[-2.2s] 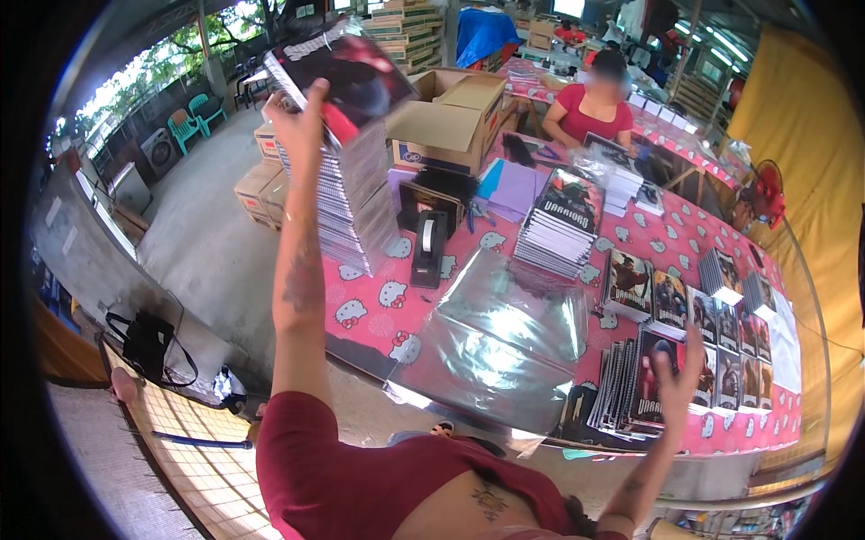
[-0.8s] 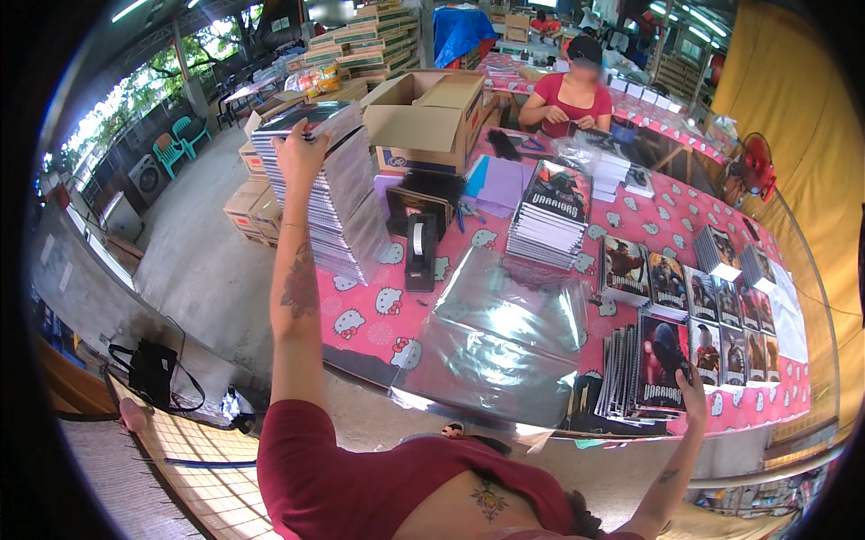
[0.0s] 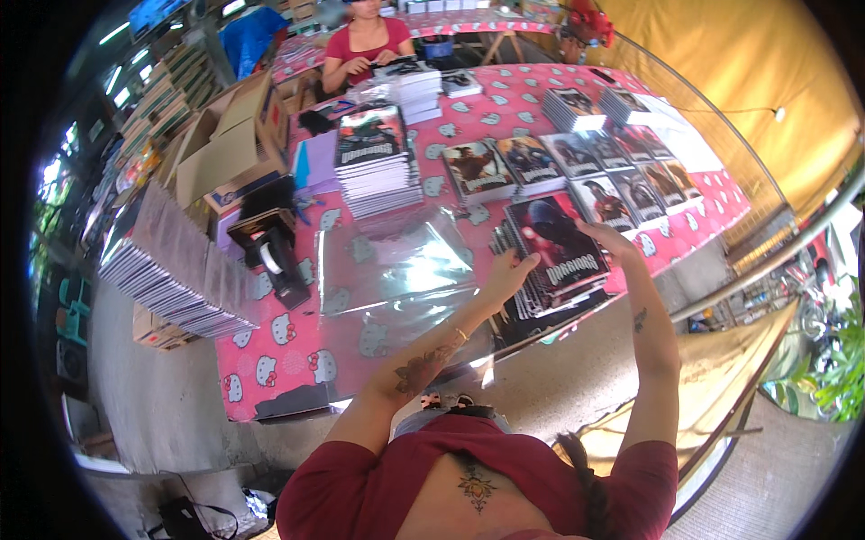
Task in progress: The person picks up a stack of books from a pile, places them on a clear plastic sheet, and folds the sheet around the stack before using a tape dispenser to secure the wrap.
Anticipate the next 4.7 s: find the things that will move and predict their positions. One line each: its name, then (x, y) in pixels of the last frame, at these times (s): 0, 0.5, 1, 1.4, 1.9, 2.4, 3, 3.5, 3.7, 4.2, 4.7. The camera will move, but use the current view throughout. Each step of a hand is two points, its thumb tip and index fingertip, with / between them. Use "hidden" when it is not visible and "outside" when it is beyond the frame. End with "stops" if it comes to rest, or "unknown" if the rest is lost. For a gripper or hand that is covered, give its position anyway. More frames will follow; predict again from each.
stack of Warriors spiral notebooks: (558, 243) (553, 234) (308, 303) (255, 345) (255, 342) (254, 329) (333, 311) (394, 290) stops
clear plastic sheet: (395, 290) (395, 290) (395, 290) (395, 290) (395, 290) (395, 290) (395, 290) (395, 290) (395, 290) (395, 308) (397, 299)
left hand: (536, 258)/(524, 250) (505, 284)/(506, 241) (303, 337)/(275, 314) (263, 372)/(242, 353) (252, 364)/(233, 336) (270, 344)/(228, 309) (308, 316)/(309, 320) (379, 286)/(357, 305) (375, 284)/(358, 302) (360, 375)/(358, 371) (363, 375)/(359, 369)
right hand: (577, 220)/(573, 232) (578, 212)/(562, 209) (336, 316)/(337, 259) (272, 358)/(261, 304) (271, 349)/(266, 301) (273, 349)/(266, 307) (372, 312)/(390, 300) (428, 282)/(437, 287) (429, 280)/(441, 285) (453, 349)/(449, 345) (450, 353)/(452, 344)

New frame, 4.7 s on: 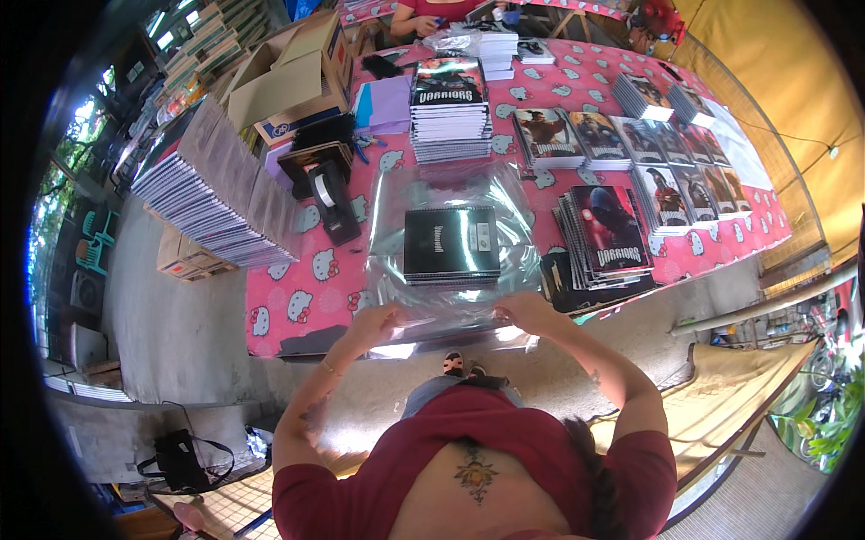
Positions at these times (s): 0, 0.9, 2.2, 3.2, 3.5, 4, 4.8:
left hand: (403, 327)/(400, 320) (423, 189)/(423, 184) (449, 232)/(452, 224) (450, 272)/(443, 251) (332, 225)/(331, 226) (330, 251)/(325, 250) (448, 276)/(432, 268)
right hand: (497, 318)/(501, 309) (431, 305)/(431, 272) (428, 300)/(431, 267) (471, 276)/(469, 248) (472, 285)/(471, 252) (472, 285)/(470, 254) (461, 270)/(459, 244)

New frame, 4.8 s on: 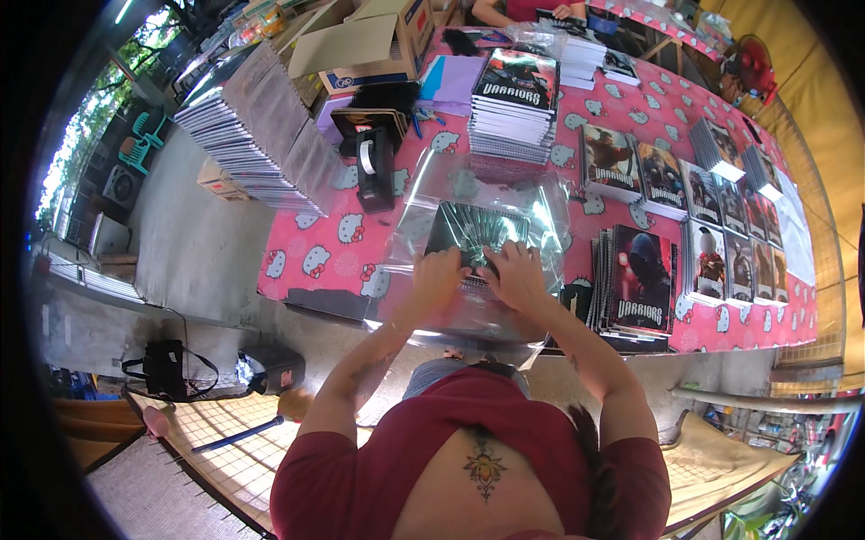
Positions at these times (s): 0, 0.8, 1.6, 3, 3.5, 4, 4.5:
stack of Warriors spiral notebooks: (478, 240) (460, 231) (450, 232) (471, 230) stops
clear plastic sheet: (478, 239) (460, 219) (443, 218) (471, 209) stops
left hand: (469, 275)/(455, 261) (359, 188)/(354, 184) (418, 179)/(426, 165) (467, 175)/(448, 177) (467, 169)/(459, 173) (470, 161)/(461, 155) (461, 151)/(454, 146)
right hand: (483, 274)/(489, 247) (500, 220)/(498, 201) (410, 214)/(418, 181) (482, 164)/(484, 152) (487, 181)/(488, 167) (484, 175)/(481, 159) (482, 158)/(473, 135)

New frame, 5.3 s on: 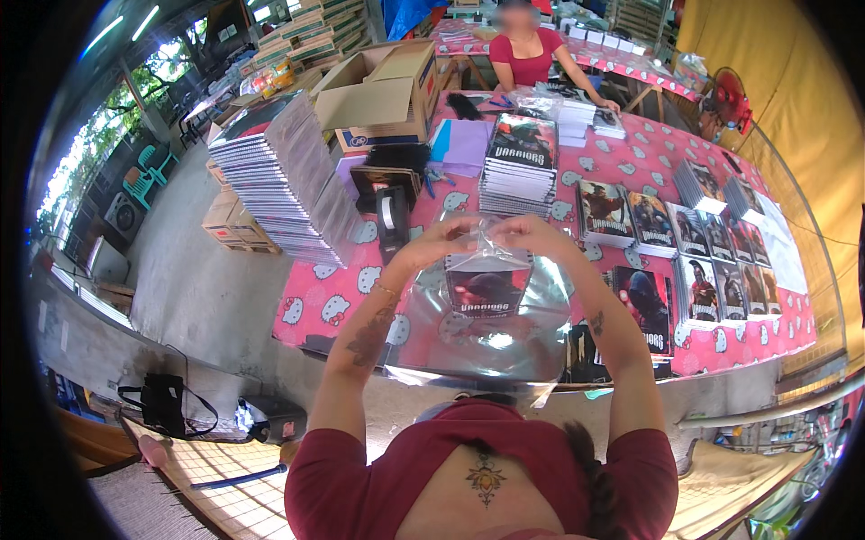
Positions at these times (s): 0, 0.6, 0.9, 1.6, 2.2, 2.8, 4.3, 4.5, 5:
left hand: (473, 248)/(480, 224) (467, 270)/(471, 248) (479, 255)/(475, 225) (454, 212)/(451, 202) (382, 261)/(387, 262) (473, 252)/(472, 258) (429, 233)/(435, 229) (388, 240)/(385, 241) (386, 253)/(381, 251)
right hand: (498, 241)/(489, 224) (499, 270)/(501, 257) (498, 257)/(503, 229) (496, 253)/(497, 238) (495, 249)/(496, 239) (495, 250)/(497, 236) (543, 238)/(544, 221) (487, 266)/(492, 236) (461, 272)/(465, 249)

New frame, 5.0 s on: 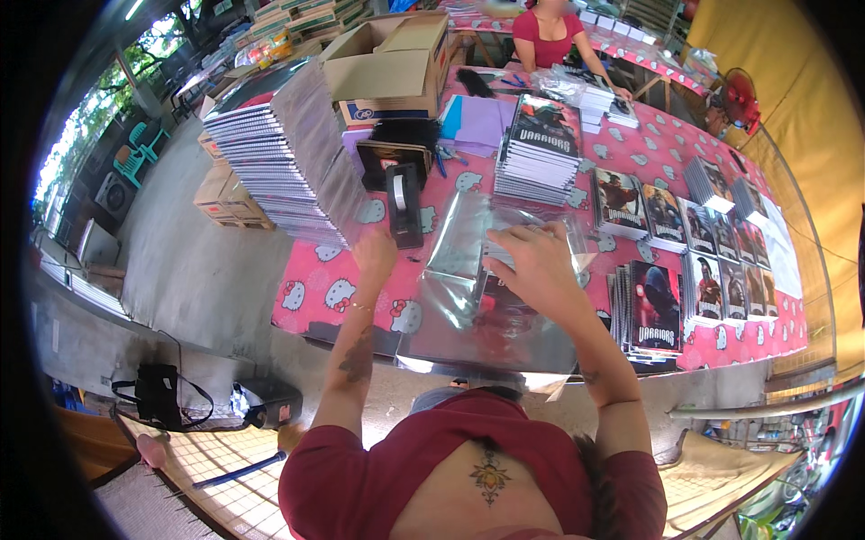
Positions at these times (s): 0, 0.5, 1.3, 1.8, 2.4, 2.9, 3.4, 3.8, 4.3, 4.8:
stack of Warriors spiral notebooks: (511, 281) (512, 280) (519, 278) (524, 281) (521, 280) (521, 275) (519, 274) (521, 274) (518, 276) (518, 262)
clear plastic sheet: (503, 267) (505, 258) (533, 254) (530, 266) (527, 267) (525, 263) (521, 264) (522, 263) (520, 264) (518, 257)
left hand: (395, 235)/(389, 232) (480, 237)/(489, 231) (541, 234)/(532, 198) (524, 249)/(529, 228) (513, 265)/(507, 244) (518, 250)/(520, 245) (397, 224)/(392, 226) (389, 246)/(388, 250) (508, 247)/(508, 246) (490, 299)/(482, 260)
right hand: (490, 265)/(495, 240) (515, 271)/(520, 242) (541, 272)/(549, 238) (549, 259)/(539, 202) (533, 274)/(536, 244) (538, 257)/(535, 232) (536, 251)/(535, 231) (536, 253)/(535, 233) (536, 256)/(536, 231) (532, 289)/(548, 254)

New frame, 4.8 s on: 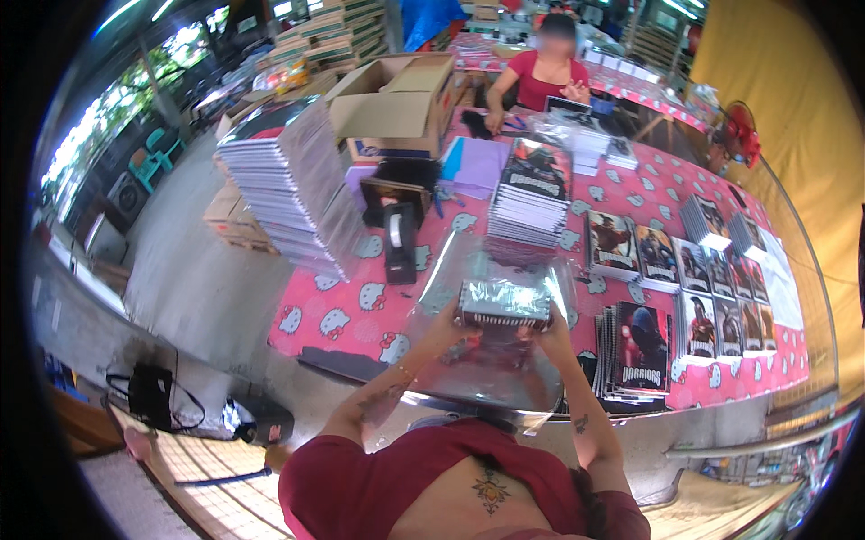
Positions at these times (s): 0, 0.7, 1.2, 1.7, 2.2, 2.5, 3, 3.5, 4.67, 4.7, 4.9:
stack of Warriors spiral notebooks: (504, 302) (263, 107) (278, 99) (260, 105) stops
clear plastic sheet: (504, 297) (265, 103) (280, 96) (261, 102) stops
stack of Warriors spiral notebooks: (638, 348) (638, 348) (645, 350) (660, 348) (564, 332) (506, 337) (513, 341) (505, 342) (506, 276) (506, 280) (502, 296)
left hand: (476, 337)/(471, 299) (242, 105)/(215, 144) (291, 113)/(277, 117) (603, 357)/(600, 351) (518, 362)/(510, 307) (485, 357)/(472, 311) (500, 340)/(492, 269) (474, 352)/(464, 286) (477, 258)/(465, 253) (474, 261)/(462, 258) (479, 289)/(468, 288)
right hand: (517, 328)/(535, 296) (665, 334)/(680, 322) (656, 352)/(655, 349) (662, 343)/(656, 335) (601, 356)/(587, 309) (509, 361)/(540, 324) (506, 362)/(537, 320) (504, 366)/(538, 320) (553, 293)/(547, 288) (548, 293)/(543, 291) (540, 306)/(533, 313)

